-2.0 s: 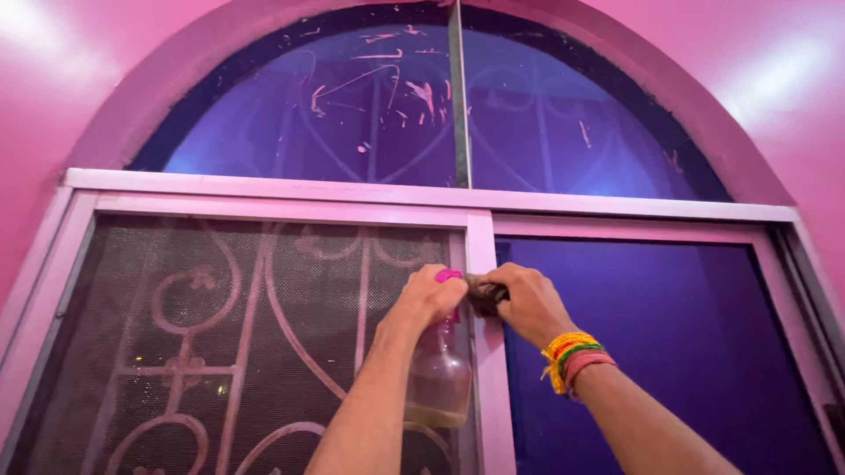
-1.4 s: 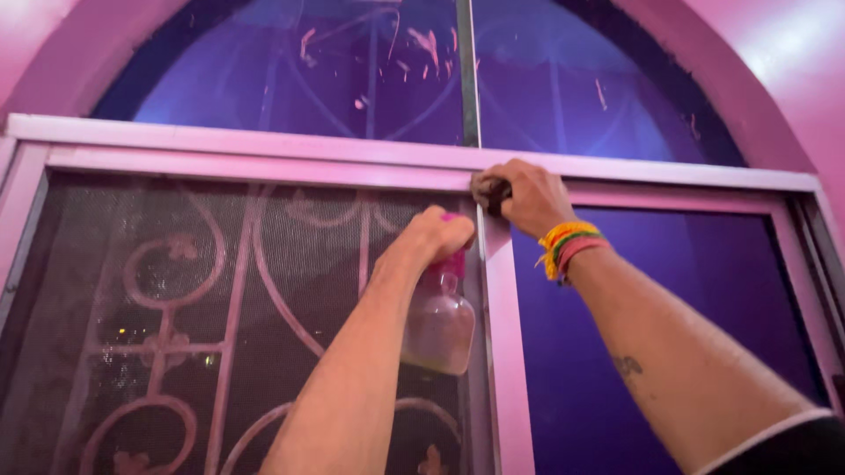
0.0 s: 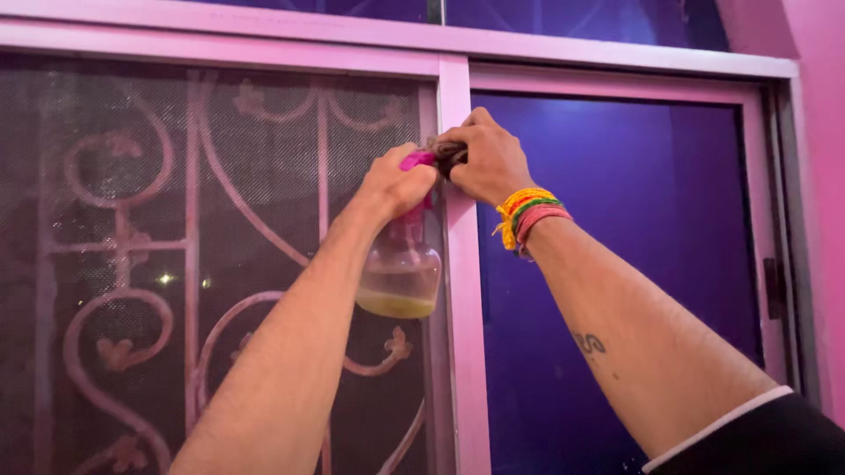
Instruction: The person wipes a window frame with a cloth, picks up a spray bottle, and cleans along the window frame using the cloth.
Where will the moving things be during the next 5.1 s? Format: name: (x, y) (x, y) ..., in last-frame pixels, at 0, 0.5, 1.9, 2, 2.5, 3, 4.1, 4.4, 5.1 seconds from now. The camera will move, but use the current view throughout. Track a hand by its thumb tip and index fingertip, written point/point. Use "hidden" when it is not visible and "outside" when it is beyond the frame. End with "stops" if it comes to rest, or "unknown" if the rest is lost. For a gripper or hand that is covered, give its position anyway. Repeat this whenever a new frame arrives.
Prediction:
clear spray bottle with pink nozzle: (401, 259) (408, 326) outside outside outside outside outside outside outside
brown cleaning cloth: (445, 154) (453, 217) (464, 385) (468, 393) (486, 459) outside outside outside outside
left hand: (426, 172)/(422, 161) (434, 235)/(425, 230) (444, 418)/(430, 401) (447, 437)/(432, 422) (453, 441)/(444, 436) (455, 474)/(447, 460) outside outside outside
right hand: (460, 163)/(438, 145) (468, 220)/(446, 205) (475, 394)/(454, 374) (483, 409)/(460, 385) (502, 474)/(478, 451) outside outside outside outside

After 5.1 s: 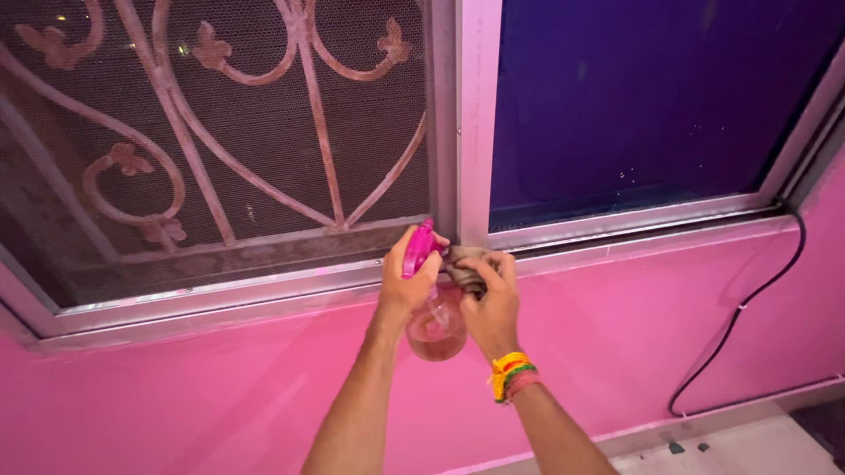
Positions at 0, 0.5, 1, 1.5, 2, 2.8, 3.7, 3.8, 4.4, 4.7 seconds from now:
brown cleaning cloth: (467, 269) (485, 272) (484, 272) (508, 270) (475, 270) (493, 266) (490, 256) stops
left hand: (433, 255)/(439, 244) (433, 255)/(440, 243) (436, 256)/(441, 249) (436, 253)/(443, 247) (440, 251)/(445, 244) (439, 252)/(445, 244) (447, 255)/(451, 248) (450, 254)/(450, 248) (445, 258)/(449, 242) (440, 253)/(446, 240)
right hand: (474, 283)/(471, 260) (486, 283)/(485, 260) (487, 280)/(490, 255) (516, 268)/(516, 252) (471, 279)/(484, 255) (484, 271)/(496, 251) (484, 259)/(502, 242) (480, 258)/(502, 242) (462, 244)/(501, 242) (481, 254)/(505, 237)

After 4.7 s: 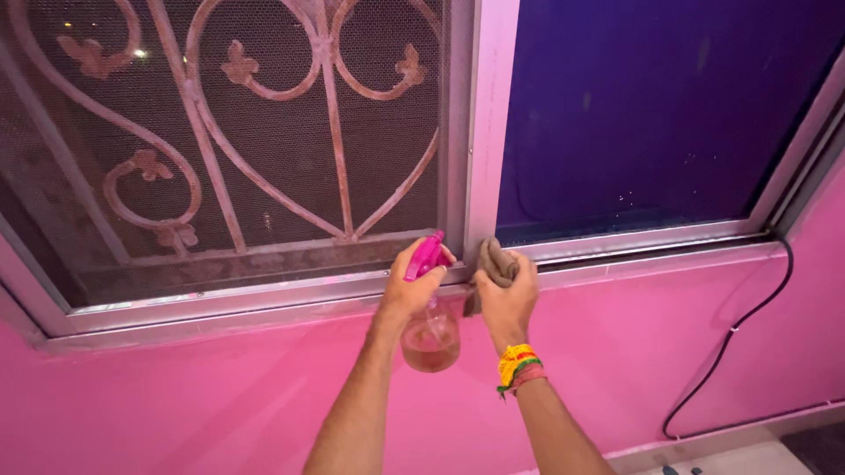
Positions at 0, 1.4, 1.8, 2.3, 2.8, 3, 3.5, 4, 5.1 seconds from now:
clear spray bottle with pink nozzle: (430, 325) (422, 323) (399, 342) (407, 349) stops
brown cleaning cloth: (492, 267) (472, 280) (471, 279) (472, 277) (481, 274) (460, 289) (476, 283) (490, 276) (481, 276)
left hand: (442, 268)/(448, 254) (436, 266)/(441, 258) (430, 270)/(430, 263) (427, 279)/(424, 273) (422, 281)/(421, 273) (424, 283)/(424, 274) (424, 285)/(425, 277) (427, 293)/(428, 284) (428, 292)/(427, 282)
right hand: (481, 269)/(506, 253) (477, 292)/(470, 265) (480, 290)/(466, 265) (478, 287)/(465, 267) (475, 287)/(468, 261) (466, 289)/(463, 268) (474, 282)/(473, 267) (483, 281)/(487, 264) (480, 280)/(479, 254)

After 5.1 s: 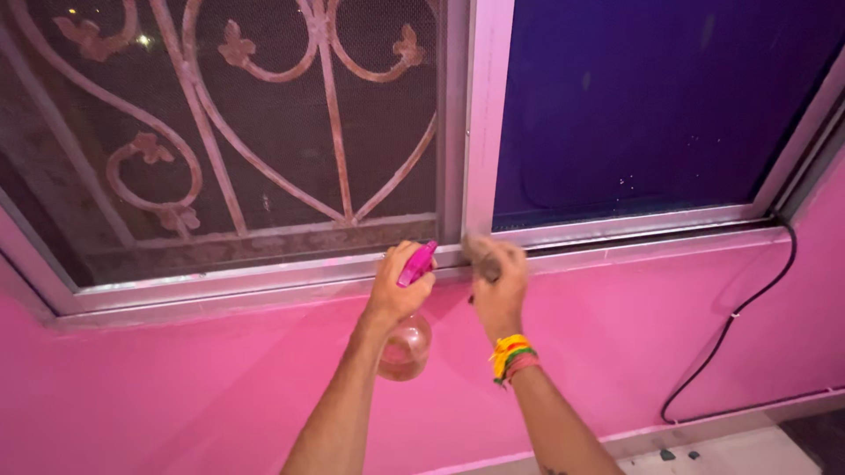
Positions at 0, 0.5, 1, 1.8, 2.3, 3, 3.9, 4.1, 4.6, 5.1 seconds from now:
clear spray bottle with pink nozzle: (405, 334) (409, 337) (407, 342) stops
brown cleaning cloth: (482, 261) (471, 266) (468, 273) (476, 271) (472, 274) (494, 252) (503, 247) (476, 270) (486, 263) (499, 257)
right hand: (482, 266)/(480, 240) (481, 278)/(469, 244) (477, 281)/(466, 251) (478, 272)/(478, 247) (476, 282)/(471, 253) (492, 256)/(491, 230) (495, 257)/(497, 229) (477, 278)/(473, 250) (487, 273)/(480, 242) (489, 262)/(495, 241)

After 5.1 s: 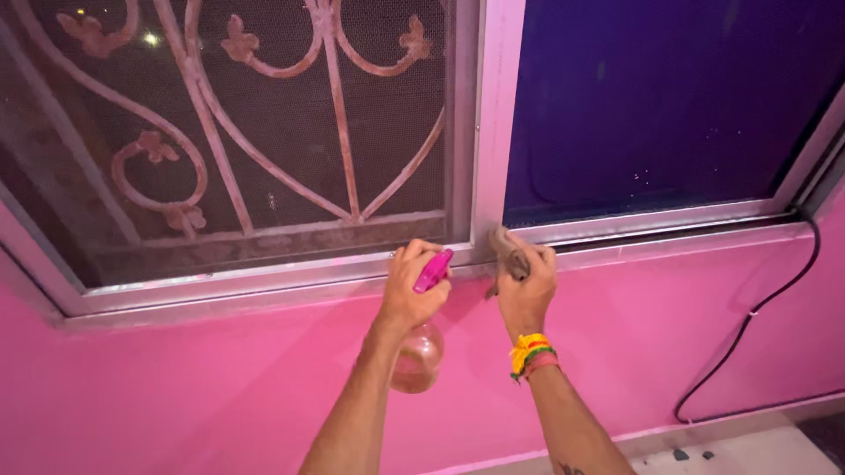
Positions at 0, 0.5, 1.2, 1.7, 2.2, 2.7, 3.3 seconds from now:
brown cleaning cloth: (510, 256) (503, 252) (488, 266) (500, 261) (497, 257) (497, 249) (473, 268)
right hand: (499, 260)/(506, 239) (498, 262)/(497, 233) (489, 274)/(483, 246) (489, 270)/(490, 245) (495, 267)/(489, 237) (492, 255)/(491, 230) (475, 268)/(474, 242)

